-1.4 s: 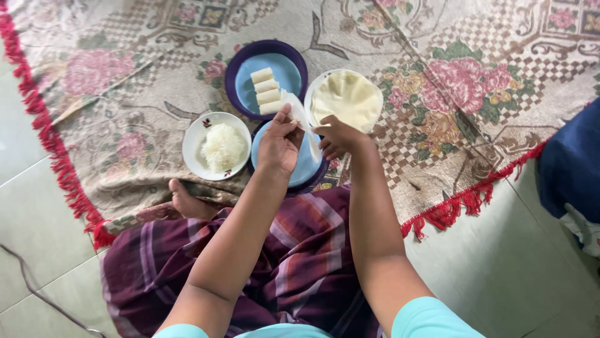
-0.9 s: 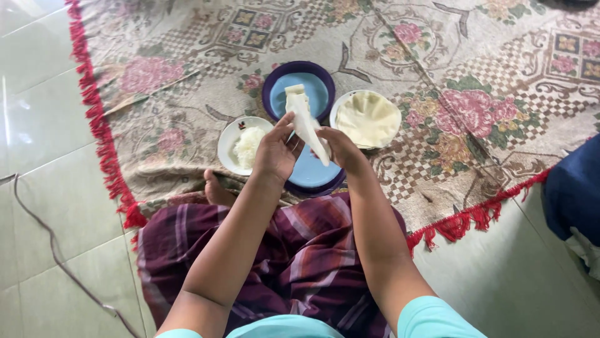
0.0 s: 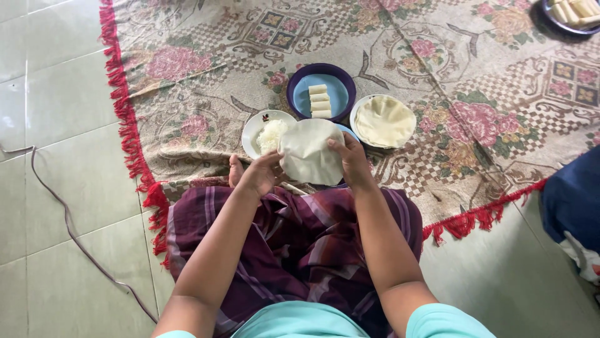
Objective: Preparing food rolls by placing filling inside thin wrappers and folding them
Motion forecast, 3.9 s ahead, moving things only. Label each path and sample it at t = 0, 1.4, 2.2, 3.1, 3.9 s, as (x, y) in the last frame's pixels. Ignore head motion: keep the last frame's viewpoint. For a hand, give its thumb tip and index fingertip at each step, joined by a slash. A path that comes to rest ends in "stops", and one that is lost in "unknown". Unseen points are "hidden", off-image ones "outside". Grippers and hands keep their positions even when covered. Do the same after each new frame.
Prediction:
thin round white wrapper: (312, 152) (316, 153) (318, 142) (321, 126) (317, 144)
left hand: (283, 152)/(282, 149) (285, 144)/(292, 146) (304, 137)/(310, 133) (312, 129)/(313, 118) (300, 123)/(300, 130)
right hand: (327, 141)/(330, 137) (333, 141)/(339, 138) (343, 136)/(339, 131) (328, 127)/(329, 128) (336, 126)/(335, 128)

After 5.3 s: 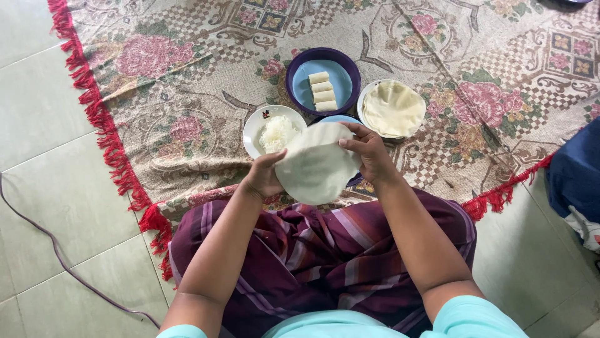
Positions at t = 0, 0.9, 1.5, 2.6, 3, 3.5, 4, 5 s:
thin round white wrapper: (317, 163) (319, 163) (314, 152) (320, 165) (304, 155) (317, 160) (320, 167) (320, 161)
left hand: (285, 147)/(301, 151) (276, 143)/(301, 155) (277, 140)/(300, 139) (291, 151)/(311, 155) (275, 143)/(295, 135) (275, 143)/(302, 138) (293, 147)/(315, 152) (283, 146)/(301, 154)
right hand: (340, 143)/(341, 124) (344, 139)/(345, 116) (343, 139)/(345, 119) (342, 140)/(345, 118) (339, 137)/(334, 129) (351, 134)/(351, 132) (346, 138)/(346, 136) (342, 139)/(347, 140)

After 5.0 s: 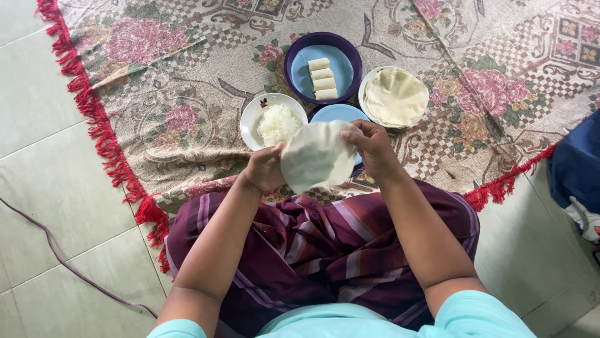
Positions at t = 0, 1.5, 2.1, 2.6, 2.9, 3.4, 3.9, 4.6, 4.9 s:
left hand: (281, 141)/(299, 150) (303, 153)/(314, 164) (286, 136)/(296, 145) (283, 141)/(308, 150) (302, 156)/(312, 160) (285, 140)/(307, 144) (269, 134)/(314, 156) (274, 137)/(293, 143) (283, 142)/(307, 150)
right hand: (342, 133)/(347, 134) (335, 144)/(339, 140) (340, 141)/(338, 137) (336, 146)/(339, 139) (334, 149)/(336, 144) (337, 145)/(340, 140) (337, 144)/(340, 137) stops

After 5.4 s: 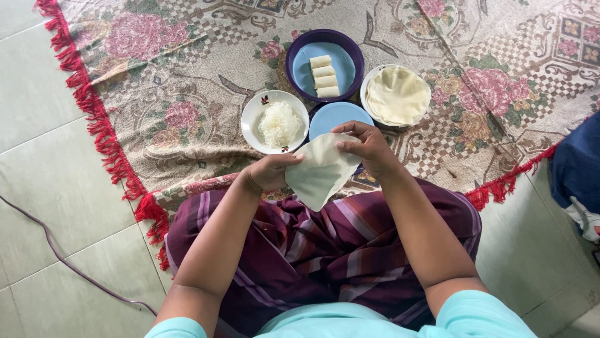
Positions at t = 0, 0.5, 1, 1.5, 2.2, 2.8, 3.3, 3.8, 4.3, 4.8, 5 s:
thin round white wrapper: (322, 169) (317, 154) (318, 166) (316, 156) (318, 158) (309, 151) (315, 156) (312, 143) (317, 157) (315, 150) (317, 157)
left hand: (298, 157)/(314, 163) (285, 140)/(298, 145) (295, 150)/(311, 160) (290, 144)/(308, 146) (298, 153)/(312, 158) (284, 143)/(301, 143) (293, 146)/(305, 152) (280, 129)/(298, 134) (300, 150)/(308, 153) (277, 132)/(303, 139) (295, 143)/(312, 153)
right hand: (338, 146)/(337, 131) (339, 144)/(340, 132) (336, 144)/(335, 131) (338, 141)/(337, 131) (336, 144)/(343, 145) (337, 142)/(344, 144) (337, 145)/(342, 145) (338, 143)/(341, 139) stops

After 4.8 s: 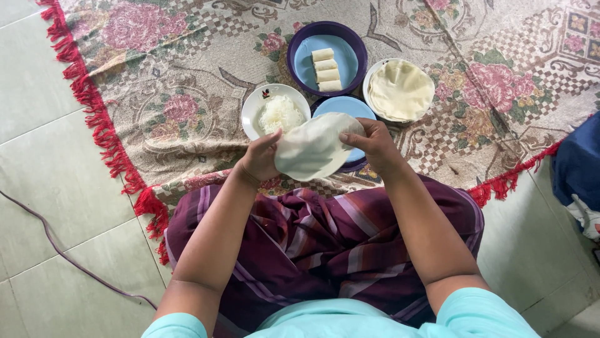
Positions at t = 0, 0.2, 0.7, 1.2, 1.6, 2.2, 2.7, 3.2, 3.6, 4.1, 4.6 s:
thin round white wrapper: (317, 146) (319, 153) (317, 143) (320, 146) (317, 157) (311, 145) (316, 147) (310, 144) (316, 147) (320, 142) (295, 137)
left hand: (278, 128)/(304, 135) (296, 139)/(313, 149) (284, 133)/(304, 136) (299, 135)/(306, 142) (304, 146)/(316, 155) (283, 134)/(298, 139) (299, 143)/(312, 145) (288, 139)/(305, 135) (296, 140)/(304, 141) (295, 135)/(301, 136) (283, 120)/(292, 121)
right hand: (339, 137)/(342, 133) (339, 140)/(343, 137) (340, 138)/(345, 136) (340, 139)/(346, 137) (340, 139)/(344, 137) (341, 138)/(346, 138) (340, 140)/(345, 137) (340, 137)/(345, 136) (343, 132)/(347, 132) (346, 124)/(349, 125) (340, 120)/(345, 108)

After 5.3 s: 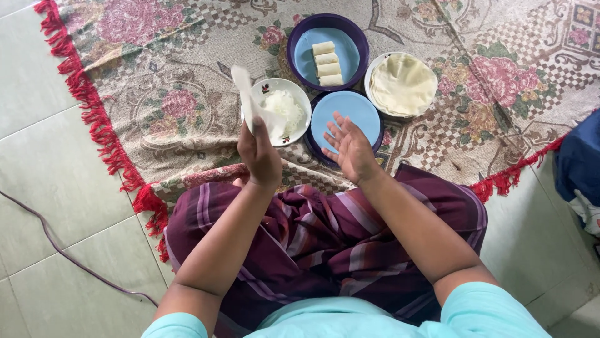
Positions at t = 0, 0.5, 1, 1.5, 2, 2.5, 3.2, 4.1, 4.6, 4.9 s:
thin round white wrapper: (253, 103) (331, 140) (348, 132) (342, 136) (330, 139) (312, 133) (305, 127) (316, 134) (316, 150) (319, 148)
left hand: (257, 121)/(264, 111) (350, 188)/(358, 152) (250, 109)/(261, 107) (303, 129)/(319, 130) (292, 124)/(315, 123) (269, 116)/(301, 111) (244, 111)/(277, 100) (278, 122)/(293, 116) (303, 146)/(312, 148) (316, 155)/(317, 143)
right hand: (348, 117)/(338, 112) (352, 117)/(331, 112) (372, 116)/(345, 111) (376, 116)/(346, 111) (384, 113)/(350, 108) (345, 119)/(337, 106) (342, 125)/(346, 113) (347, 123)/(352, 106) (333, 140)/(333, 121) (328, 146)/(325, 127)

